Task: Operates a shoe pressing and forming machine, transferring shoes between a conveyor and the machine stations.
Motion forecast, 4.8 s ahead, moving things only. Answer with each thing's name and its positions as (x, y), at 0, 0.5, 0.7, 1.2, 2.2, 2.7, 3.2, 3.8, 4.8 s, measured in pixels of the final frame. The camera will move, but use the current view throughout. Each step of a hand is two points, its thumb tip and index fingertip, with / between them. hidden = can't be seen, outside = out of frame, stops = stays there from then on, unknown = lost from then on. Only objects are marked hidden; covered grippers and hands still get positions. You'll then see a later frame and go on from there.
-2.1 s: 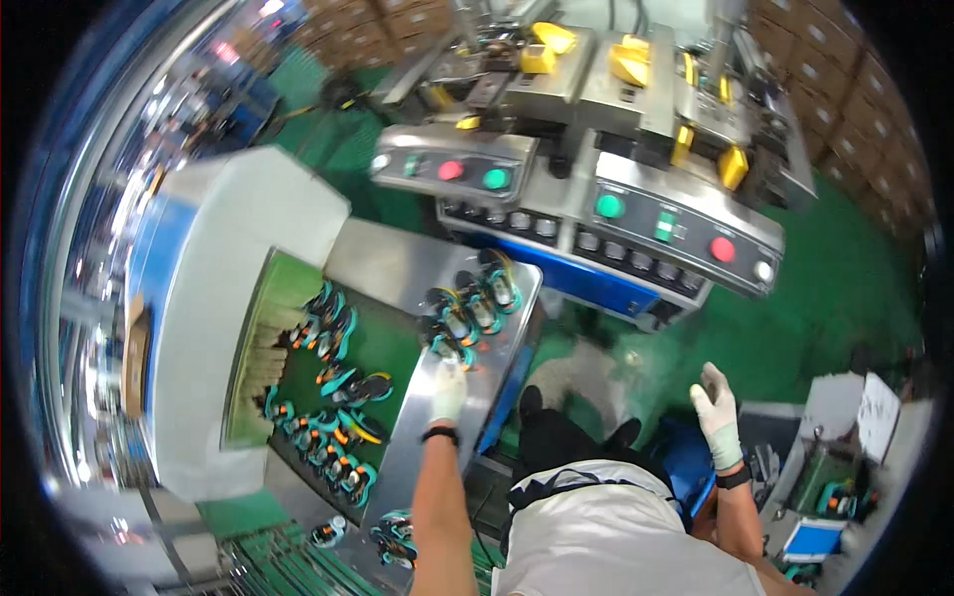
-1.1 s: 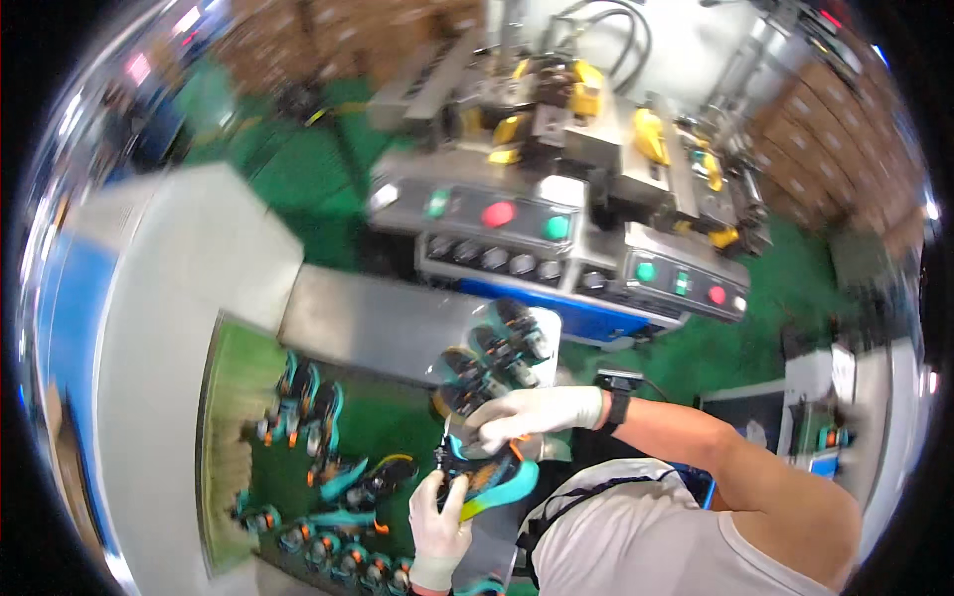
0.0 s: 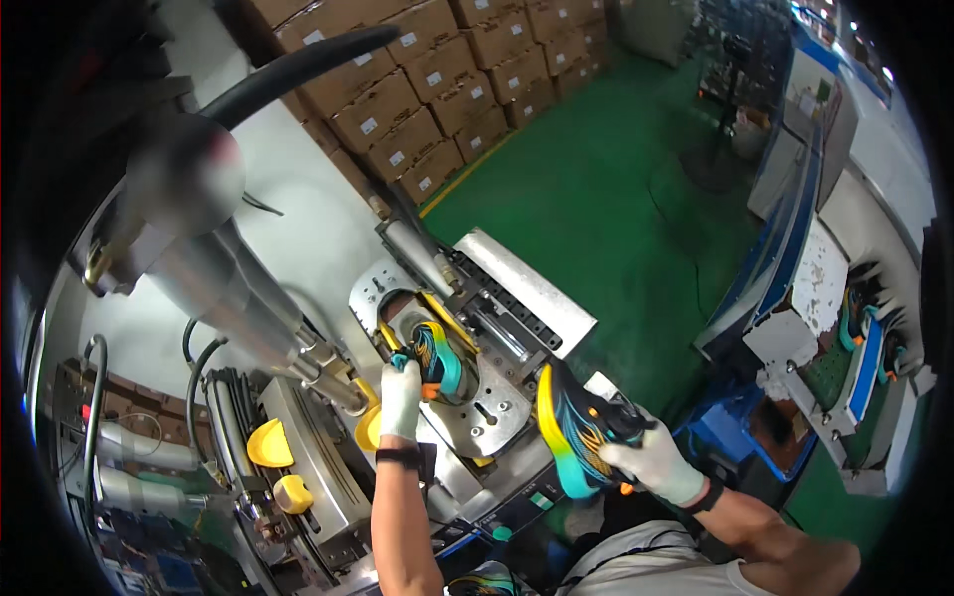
black and teal sneaker: (584, 432) (411, 342) (437, 307) (421, 305) stops
black and teal sneaker: (441, 362) outside outside outside outside outside outside outside hidden
black and teal sneaker: outside outside outside outside outside outside outside outside (368, 583)
black and teal sneaker: hidden hidden hidden hidden hidden hidden (241, 488) (241, 488) (267, 500)
left hand: (397, 375)/(398, 378) outside outside outside outside outside outside outside (285, 509)/(271, 501)
right hand: (589, 456)/(581, 423) (409, 369)/(414, 353) (430, 328)/(438, 328) (524, 512)/(475, 500) outside outside outside/(417, 579) outside/(433, 594) outside/(393, 565)

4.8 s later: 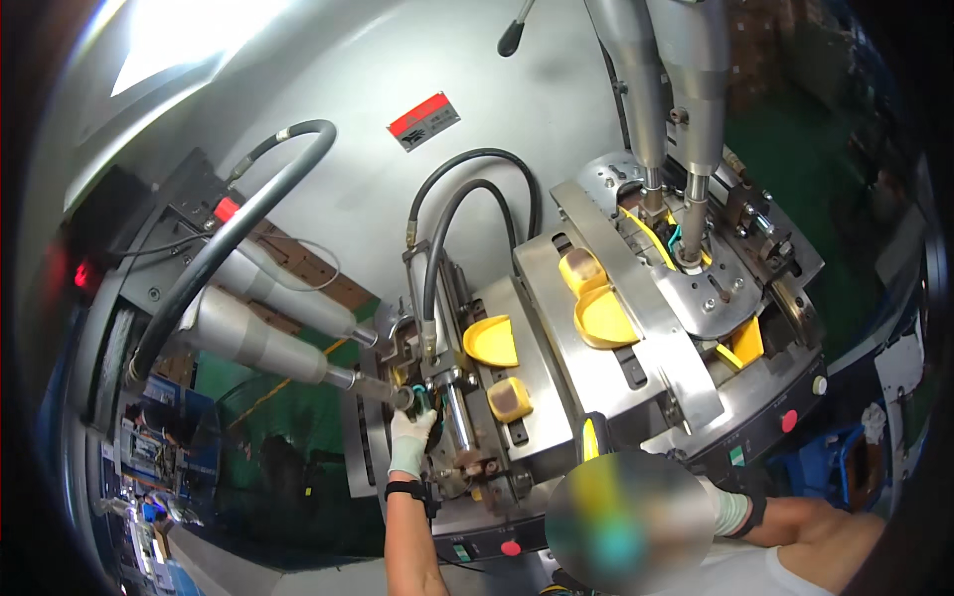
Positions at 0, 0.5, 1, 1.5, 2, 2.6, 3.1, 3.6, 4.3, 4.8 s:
black and teal sneaker: (608, 492) (576, 478) (431, 404) (445, 332) (415, 463) hidden hidden hidden hidden hidden
black and teal sneaker: (416, 399) (418, 409) outside outside outside stops
black and teal sneaker: hidden hidden hidden outside outside (461, 594) outside outside outside outside
left hand: (432, 415)/(414, 403) (400, 419)/(402, 415) outside outside outside outside outside outside outside outside
right hand: (645, 522)/(615, 479) (593, 503)/(578, 473) (437, 413)/(441, 413) (435, 364)/(436, 362) (571, 543)/(529, 525) outside outside outside outside outside

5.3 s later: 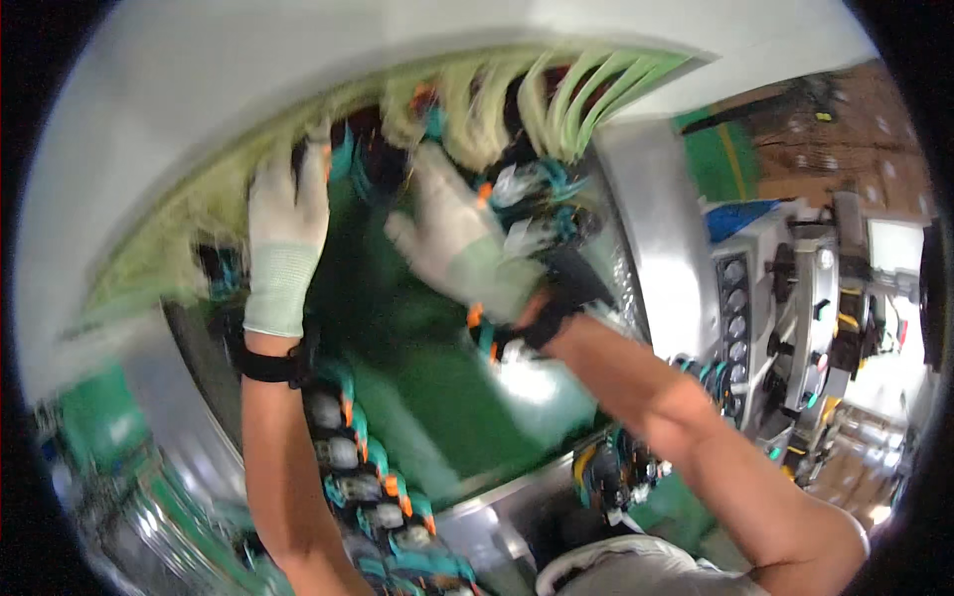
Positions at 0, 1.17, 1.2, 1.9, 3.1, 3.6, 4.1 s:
black and teal sneaker: hidden hidden hidden hidden (796, 401) (817, 426) (655, 517)
black and teal sneaker: (410, 134) (391, 156) stops
black and teal sneaker: (392, 528) (392, 528) (392, 528) (355, 468) (771, 525) (802, 478) (790, 406)
left hand: (317, 189)/(309, 160) (291, 535)/(291, 506) (286, 552)/(283, 522) (331, 465)/(316, 457) (796, 414)/(800, 398) (827, 423)/(824, 419) (664, 547)/(666, 528)
right hand: (394, 232)/(417, 165) (459, 515)/(450, 477) (479, 521)/(469, 483) (630, 525)/(624, 491) (767, 535)/(765, 519) (802, 488)/(799, 481) (791, 401)/(788, 401)

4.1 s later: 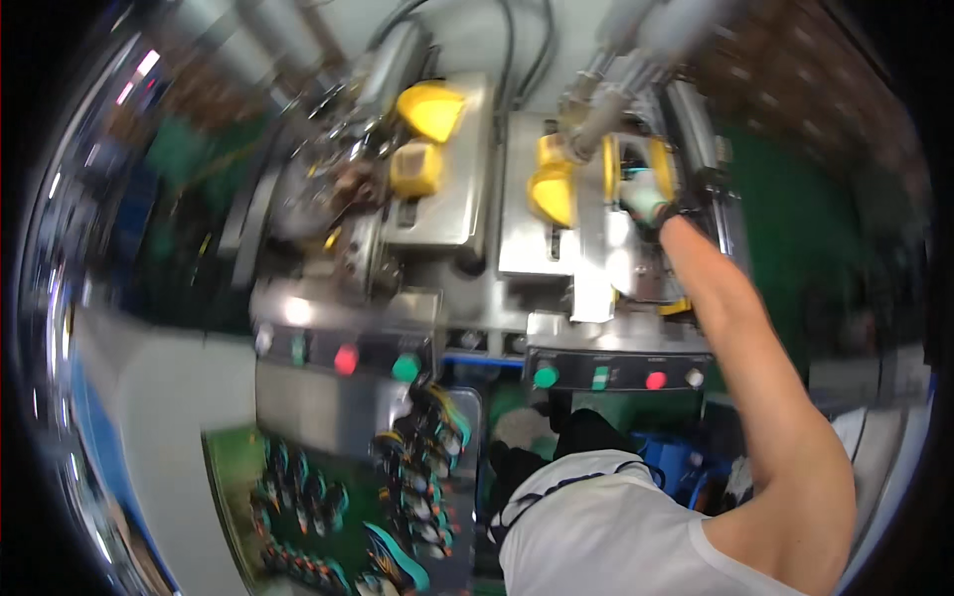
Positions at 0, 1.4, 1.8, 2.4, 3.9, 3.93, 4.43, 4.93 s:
black and teal sneaker: (395, 559) (420, 551) (420, 551) (420, 551) (420, 551) (420, 551) (416, 552) (318, 537)
left hand: (384, 580)/(363, 570) outside outside outside outside/(273, 584) outside/(272, 584) (426, 551)/(405, 544) (335, 550)/(326, 549)
right hand: (615, 182)/(619, 183) (633, 472)/(635, 465) (657, 515)/(658, 509) (668, 553)/(664, 557) (673, 531)/(673, 534) (672, 532)/(672, 534) (615, 506)/(622, 491) (359, 569)/(338, 530)

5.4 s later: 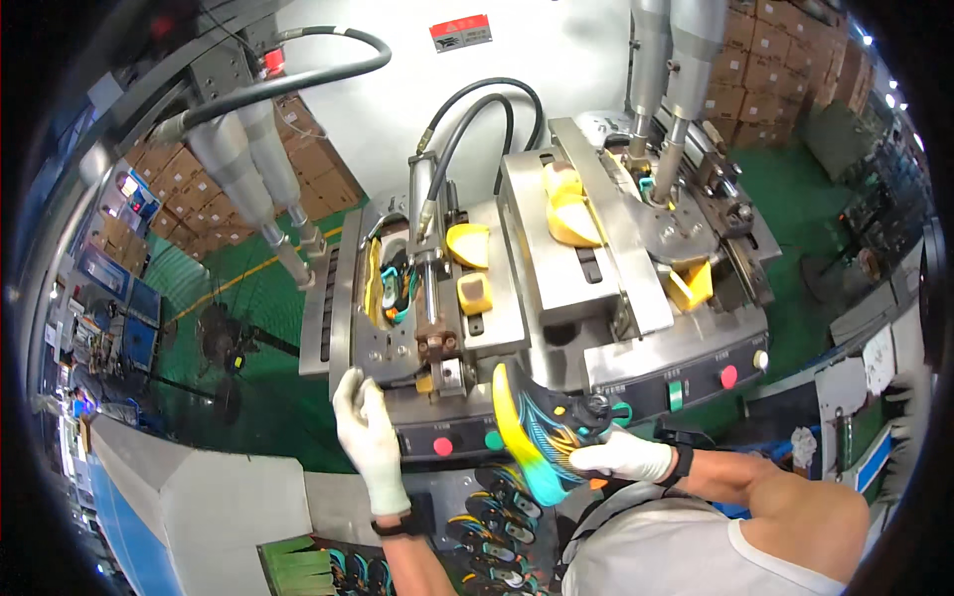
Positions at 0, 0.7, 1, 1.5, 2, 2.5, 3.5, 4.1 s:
black and teal sneaker: (552, 432) (588, 383) (415, 333) (403, 264) (407, 251) (355, 343) hidden hidden
black and teal sneaker: (497, 586) (497, 586) (497, 586) (497, 586) (497, 586) (497, 586) (575, 584) (868, 510)
black and teal sneaker: (395, 283) (391, 285) (344, 380) (461, 553) outside outside outside outside
black and teal sneaker: outside outside outside outside outside outside outside (860, 438)
left hand: (375, 390)/(357, 374) (388, 282)/(369, 276) (335, 405)/(306, 394) outside outside outside outside (854, 458)/(871, 429)
right hand: (566, 463)/(545, 443) (592, 418)/(576, 376) (433, 345)/(425, 344) (398, 276)/(418, 267) (389, 246)/(389, 251) (478, 465)/(447, 436) outside/(588, 563) unknown

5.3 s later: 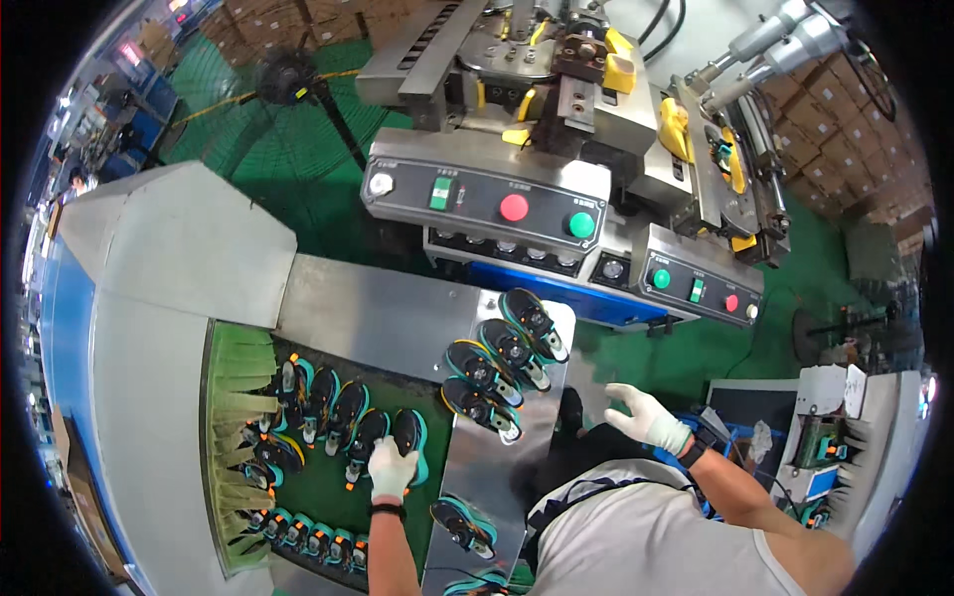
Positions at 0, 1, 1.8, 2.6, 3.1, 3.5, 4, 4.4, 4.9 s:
black and teal sneaker: (407, 444) (819, 296) (690, 142) (733, 138) stops
black and teal sneaker: (367, 444) (367, 444) (367, 444) (367, 444) (384, 437) (504, 395) (649, 225) (687, 201) (677, 210)
black and teal sneaker: (723, 153) (692, 155) (572, 431) (468, 433) (465, 447) hidden hidden hidden hidden
left hand: (412, 453)/(390, 440) (692, 154)/(684, 137) (534, 460)/(498, 448) (500, 449)/(465, 445) (394, 445)/(371, 434) (506, 426)/(479, 392) (522, 207)/(502, 199) (473, 197)/(459, 194) (529, 232)/(516, 212)
right hand: (607, 413)/(608, 387) (817, 322)/(789, 303) (675, 157)/(674, 160) (630, 298)/(629, 250) (521, 415)/(505, 374) (523, 369)/(515, 375) (677, 239)/(654, 246) (718, 230)/(686, 225) (702, 236)/(665, 224)

